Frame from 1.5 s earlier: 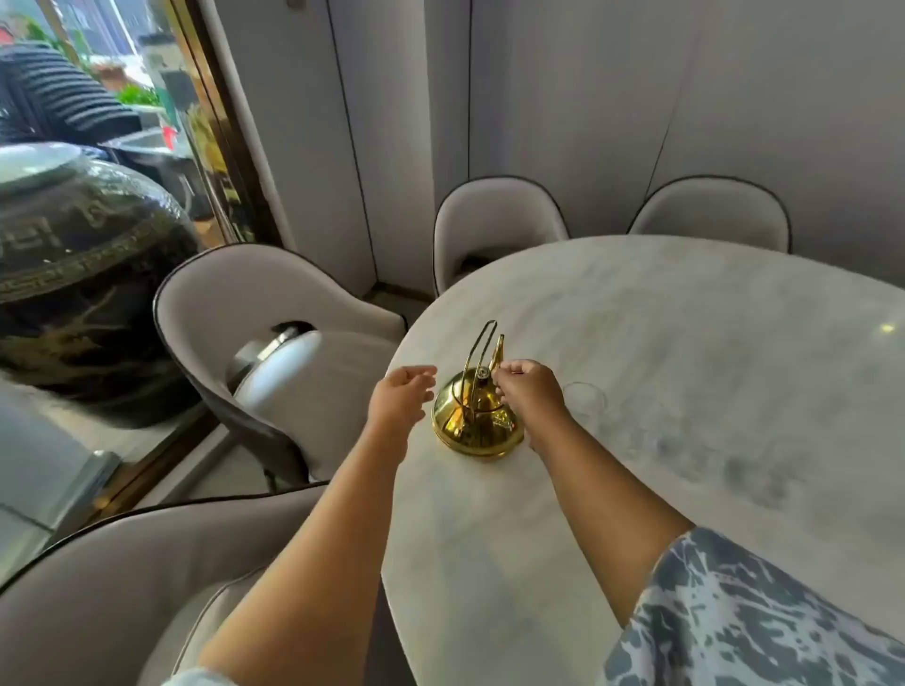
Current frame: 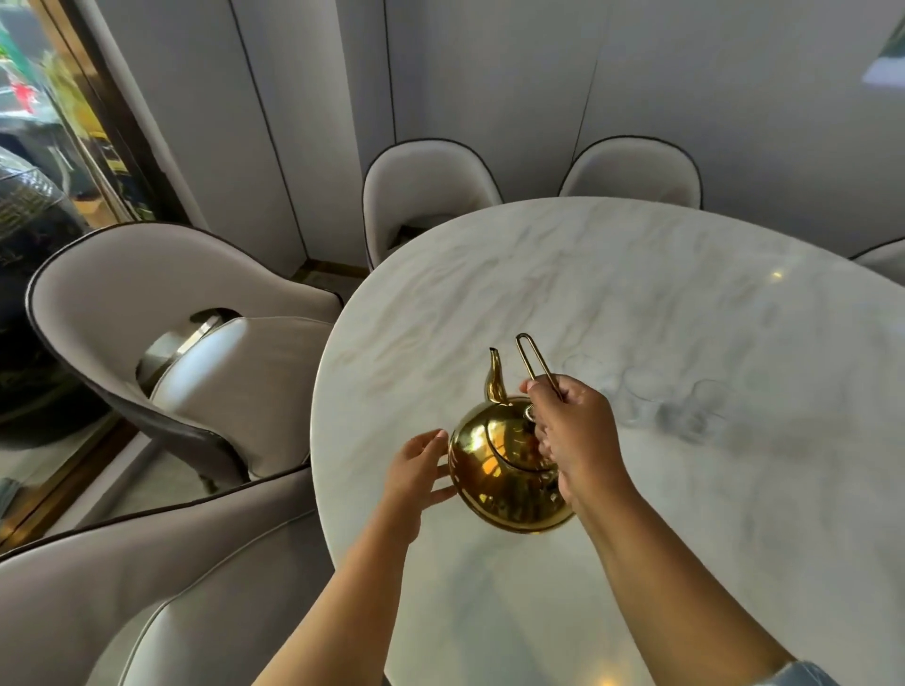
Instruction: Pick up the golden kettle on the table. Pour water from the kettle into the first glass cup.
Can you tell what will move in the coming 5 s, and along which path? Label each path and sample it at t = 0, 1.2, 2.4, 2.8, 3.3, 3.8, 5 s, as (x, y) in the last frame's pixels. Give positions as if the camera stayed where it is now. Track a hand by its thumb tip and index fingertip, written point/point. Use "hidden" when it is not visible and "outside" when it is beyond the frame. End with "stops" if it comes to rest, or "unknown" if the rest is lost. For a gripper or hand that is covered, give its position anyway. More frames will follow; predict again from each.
golden kettle: (511, 464) (825, 506) (818, 483) (813, 482) (818, 485) (816, 488) (822, 494)
left hand: (447, 434)/(448, 435) (741, 469)/(739, 474) (749, 456)/(754, 474) (747, 454)/(753, 471) (752, 457)/(760, 475) (751, 458)/(755, 477) (753, 461)/(756, 483)
right hand: (531, 382)/(516, 397) (840, 378)/(829, 372) (788, 357)/(800, 369) (786, 356)/(796, 367) (792, 359)/(802, 370) (788, 361)/(800, 373) (788, 365)/(812, 378)

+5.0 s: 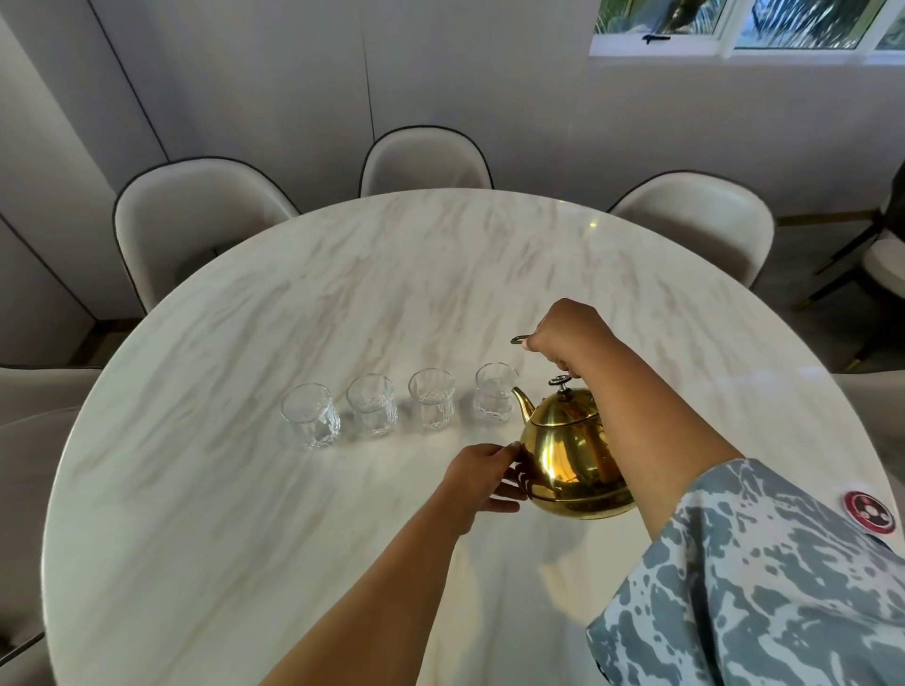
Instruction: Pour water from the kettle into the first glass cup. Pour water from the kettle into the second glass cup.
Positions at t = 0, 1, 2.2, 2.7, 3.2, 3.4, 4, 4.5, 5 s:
golden kettle: (574, 454) (543, 461) (502, 442) stops
left hand: (516, 444)/(526, 462) (485, 452)/(483, 449) (446, 443)/(460, 459) stops
right hand: (521, 344)/(544, 350) (519, 352)/(529, 337) (451, 332)/(458, 331) (445, 333)/(460, 329) (446, 332)/(458, 328) (444, 332)/(458, 328) (444, 331)/(456, 328) (441, 329)/(456, 324) (437, 333)/(456, 328)

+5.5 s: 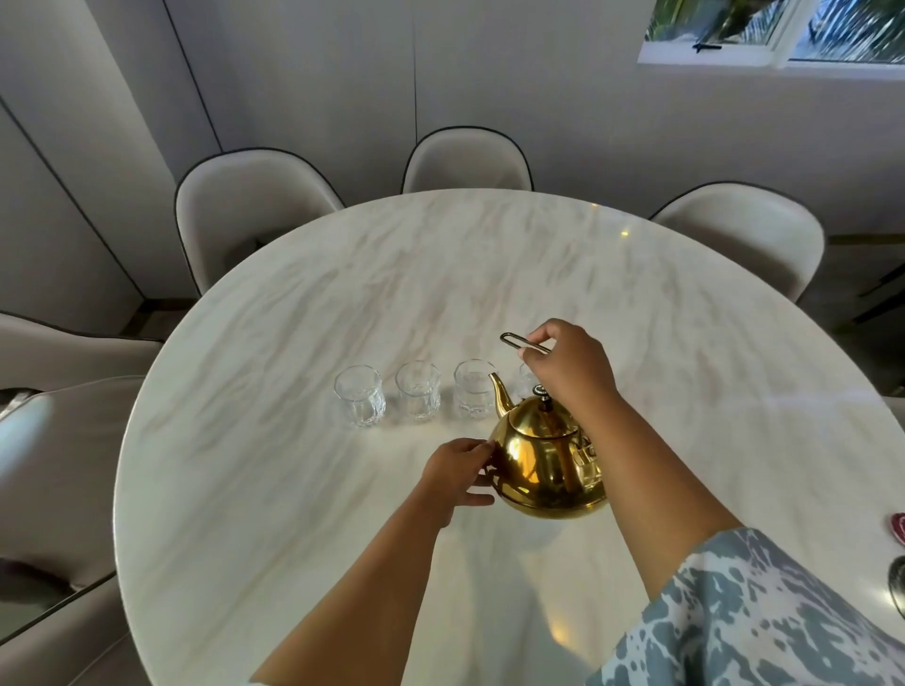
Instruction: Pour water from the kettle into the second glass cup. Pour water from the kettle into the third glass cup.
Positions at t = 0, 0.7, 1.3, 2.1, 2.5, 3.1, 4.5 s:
golden kettle: (547, 457) (492, 441) (484, 425) (486, 425) (487, 427) (487, 424) (488, 416)
left hand: (491, 443)/(497, 449) (438, 434)/(441, 438) (430, 423)/(442, 440) (431, 424)/(443, 442) (432, 425)/(444, 443) (435, 423)/(447, 441) (435, 416)/(448, 436)
right hand: (526, 344)/(532, 338) (459, 327)/(464, 322) (428, 318)/(441, 314) (422, 320)/(440, 316) stops

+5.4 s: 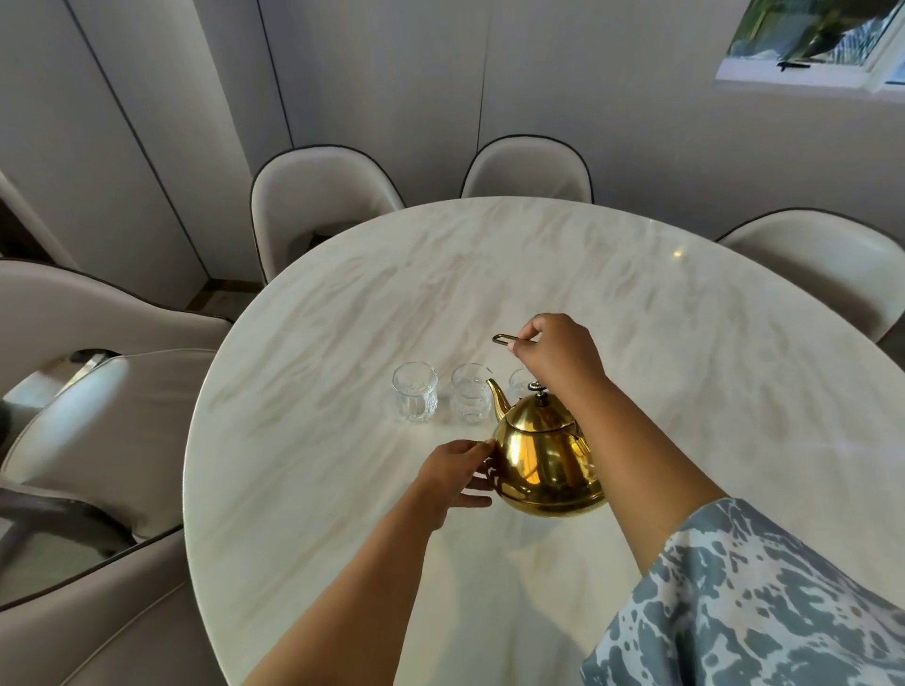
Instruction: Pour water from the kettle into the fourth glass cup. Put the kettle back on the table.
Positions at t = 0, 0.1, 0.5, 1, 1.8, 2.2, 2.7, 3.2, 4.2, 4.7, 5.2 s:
golden kettle: (547, 454) (543, 459) (513, 450) (478, 432) (471, 423) (474, 427) (479, 425) (479, 425) (479, 423) (479, 422) (478, 430)
left hand: (494, 441)/(498, 455) (490, 444)/(494, 452) (456, 439)/(457, 444) (421, 429)/(432, 443) (415, 422)/(428, 439) (417, 429)/(430, 446) stops
right hand: (514, 337)/(521, 338) (519, 343)/(525, 343) (481, 334)/(489, 332) (436, 322)/(432, 322) (429, 312)/(437, 316) (431, 315)/(439, 320) (430, 315)/(440, 321) (427, 313)/(438, 316) (425, 311)/(440, 316) (425, 309)/(440, 315) (430, 317)/(447, 322)

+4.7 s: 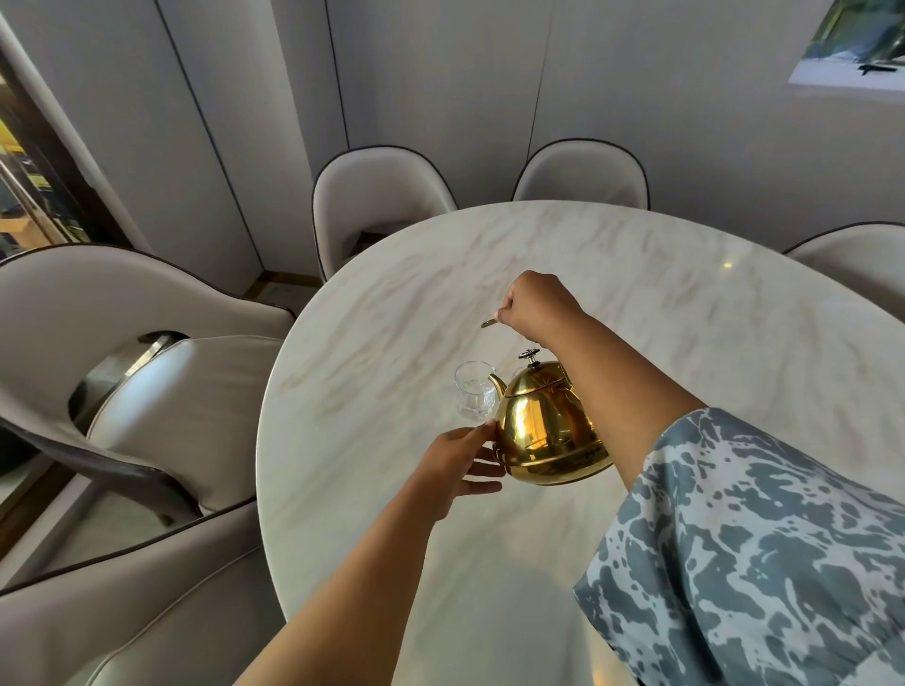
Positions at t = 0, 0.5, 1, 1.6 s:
golden kettle: (549, 424) (547, 432) (525, 465) (384, 460)
left hand: (492, 422)/(504, 440) (490, 428)/(497, 443) (467, 451)/(467, 445) (336, 441)/(329, 437)
right hand: (500, 310)/(513, 317) (506, 318)/(520, 324) (514, 363)/(521, 362) (378, 374)/(376, 376)

